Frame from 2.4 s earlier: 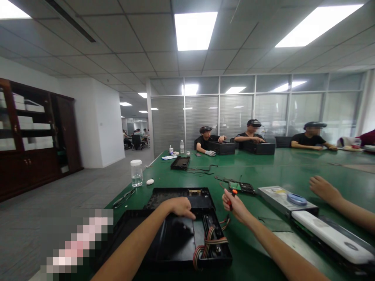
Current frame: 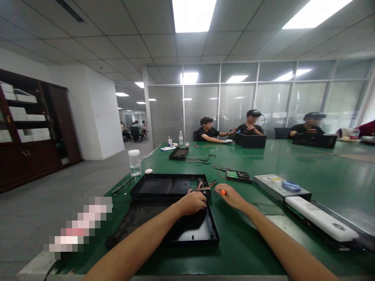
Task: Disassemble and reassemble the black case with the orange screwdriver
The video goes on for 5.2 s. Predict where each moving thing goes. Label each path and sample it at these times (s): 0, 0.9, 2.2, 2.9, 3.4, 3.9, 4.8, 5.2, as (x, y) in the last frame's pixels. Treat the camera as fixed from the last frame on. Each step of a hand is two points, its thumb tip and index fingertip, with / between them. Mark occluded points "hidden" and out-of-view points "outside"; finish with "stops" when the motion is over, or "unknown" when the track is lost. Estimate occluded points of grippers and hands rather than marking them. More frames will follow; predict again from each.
orange-handled screwdriver: (223, 192) (222, 192) (217, 193) (217, 194) (216, 194) (208, 193) (213, 181) (214, 177)
right hand: (217, 191)/(216, 194) (216, 192)/(215, 195) (224, 183)/(223, 187) (220, 188)/(220, 189) (218, 187)/(220, 189) (208, 184)/(213, 185) unknown

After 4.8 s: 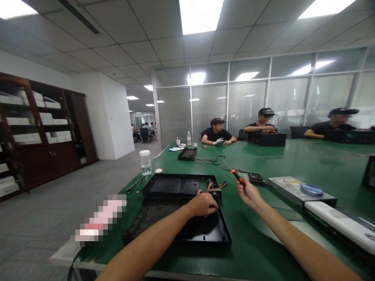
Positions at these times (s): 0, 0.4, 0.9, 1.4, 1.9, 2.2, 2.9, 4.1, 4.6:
orange-handled screwdriver: (225, 182) (226, 178) (217, 246) (226, 238) (240, 199) (245, 185) (223, 193) (223, 195) (220, 195)
black case half with ribbon cable: (181, 187) (181, 187) (182, 187) (179, 183) (180, 207) (180, 218) (177, 225) (174, 220) (174, 220)
black case half with gold connector: (178, 222) (178, 222) (175, 222) (178, 218) (182, 184) stops
left hand: (216, 211)/(219, 212) (219, 211)/(221, 209) (187, 198)/(188, 185) (185, 195)/(187, 191) (183, 235)/(185, 231) (182, 250)/(182, 245) (179, 259)/(180, 256) (189, 199)/(190, 196) (195, 214)/(197, 210)

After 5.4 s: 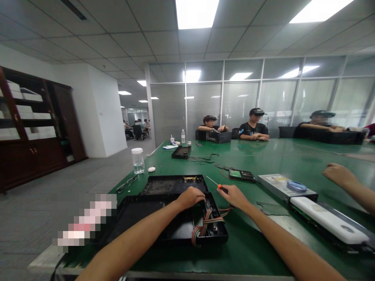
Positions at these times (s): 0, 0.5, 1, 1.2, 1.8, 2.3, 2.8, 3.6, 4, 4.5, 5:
orange-handled screwdriver: (220, 187) (219, 187) (219, 186) (218, 181) (218, 191) (218, 190) (217, 192) (209, 189) (221, 195) (230, 188) (226, 267)
left hand: (206, 200)/(207, 201) (204, 201)/(207, 202) (205, 200)/(207, 202) (204, 202)/(206, 203) (203, 201)/(207, 202) (203, 202)/(207, 202) (203, 202)/(206, 203) (201, 202)/(206, 204) (201, 203)/(205, 203) (192, 202)/(193, 203) (188, 191)/(182, 192)
right hand: (219, 190)/(220, 195) (219, 191)/(221, 195) (219, 190)/(219, 191) (222, 188)/(221, 181) (226, 181)/(226, 183) (225, 183)/(225, 184) (223, 184)/(224, 187) (208, 183)/(212, 182) (229, 182)/(229, 189) (222, 193)/(225, 192) (223, 252)/(219, 246)

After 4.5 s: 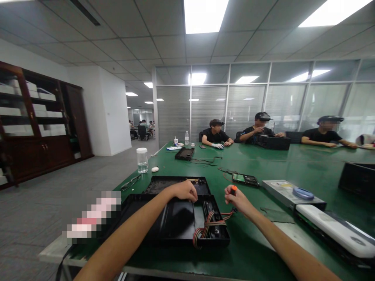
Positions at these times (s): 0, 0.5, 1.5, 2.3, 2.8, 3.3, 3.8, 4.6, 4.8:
orange-handled screwdriver: (233, 190) (227, 266) hidden (226, 196) (229, 193) (232, 191) (229, 189) (225, 192) (222, 194)
black case half with ribbon cable: (169, 219) (168, 218) (175, 184) stops
black case half with gold connector: (178, 186) (179, 185) (178, 202) (168, 217) stops
left hand: (196, 202)/(197, 202) (191, 191)/(185, 191) (184, 225)/(184, 222) (204, 208)/(205, 207) (204, 203)/(205, 205) (205, 203)/(205, 205) (203, 204)/(205, 206) (205, 205)/(209, 196) (205, 205)/(210, 187)
right hand: (225, 194)/(229, 194) (225, 252)/(221, 245) (212, 205)/(205, 197) (221, 199)/(218, 200) (222, 196)/(219, 197) (224, 193)/(219, 190) (223, 192)/(221, 192) (233, 183)/(231, 188) (231, 185)/(229, 190)

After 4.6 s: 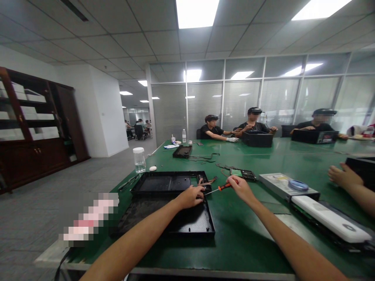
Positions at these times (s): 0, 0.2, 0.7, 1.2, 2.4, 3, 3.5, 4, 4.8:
orange-handled screwdriver: (221, 188) (219, 190) (216, 191) (203, 182) (204, 185) (233, 172) (221, 181) (212, 243) (221, 203)
black case half with gold connector: (165, 216) (165, 216) (165, 216) (165, 216) (165, 216) (165, 216) (165, 216) (162, 220) (170, 201)
left hand: (202, 202)/(206, 193) (202, 202)/(207, 184) (201, 202)/(204, 192) (201, 202)/(202, 194) (201, 202)/(202, 194) (202, 201)/(202, 199) (201, 199)/(199, 197) (176, 193)/(174, 193) (175, 209)/(180, 204)
right hand: (229, 179)/(227, 184) (227, 181)/(225, 186) (222, 184)/(222, 188) (198, 172)/(206, 176) (202, 174)/(208, 177) (233, 173)/(232, 175) (216, 186)/(214, 175) (218, 243)/(213, 237) (210, 198)/(208, 193)

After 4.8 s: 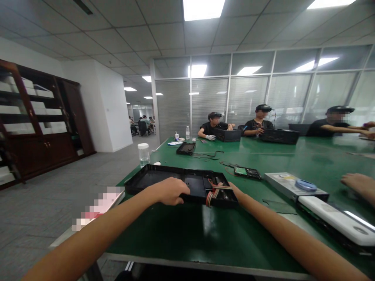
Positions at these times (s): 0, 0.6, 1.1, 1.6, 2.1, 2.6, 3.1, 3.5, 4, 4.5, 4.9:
orange-handled screwdriver: (227, 200) (232, 181) (228, 189) (229, 187) (226, 187) (230, 184) (230, 176) (232, 183) (229, 188) (215, 175) (214, 167)
black case half with ribbon cable: (180, 186) (181, 209) (174, 212) stops
black case half with gold connector: (178, 191) (182, 180) stops
left hand: (182, 204)/(187, 199) (186, 234)/(185, 223) (187, 190)/(186, 190) (193, 195)/(194, 196) (207, 192)/(211, 192) (212, 195)/(215, 197) (211, 197)/(214, 197) (212, 198)/(214, 198) (212, 198)/(216, 198) (211, 194)/(215, 196) (211, 189)/(214, 190)
right hand: (217, 194)/(214, 189) (234, 185)/(232, 172) (229, 194)/(231, 198) (229, 190)/(231, 195) (226, 192)/(229, 199) (230, 187)/(232, 192) (234, 185)/(232, 180) (240, 176)/(239, 180) (236, 182)/(236, 186) (215, 175)/(214, 172) (214, 167)/(216, 165)

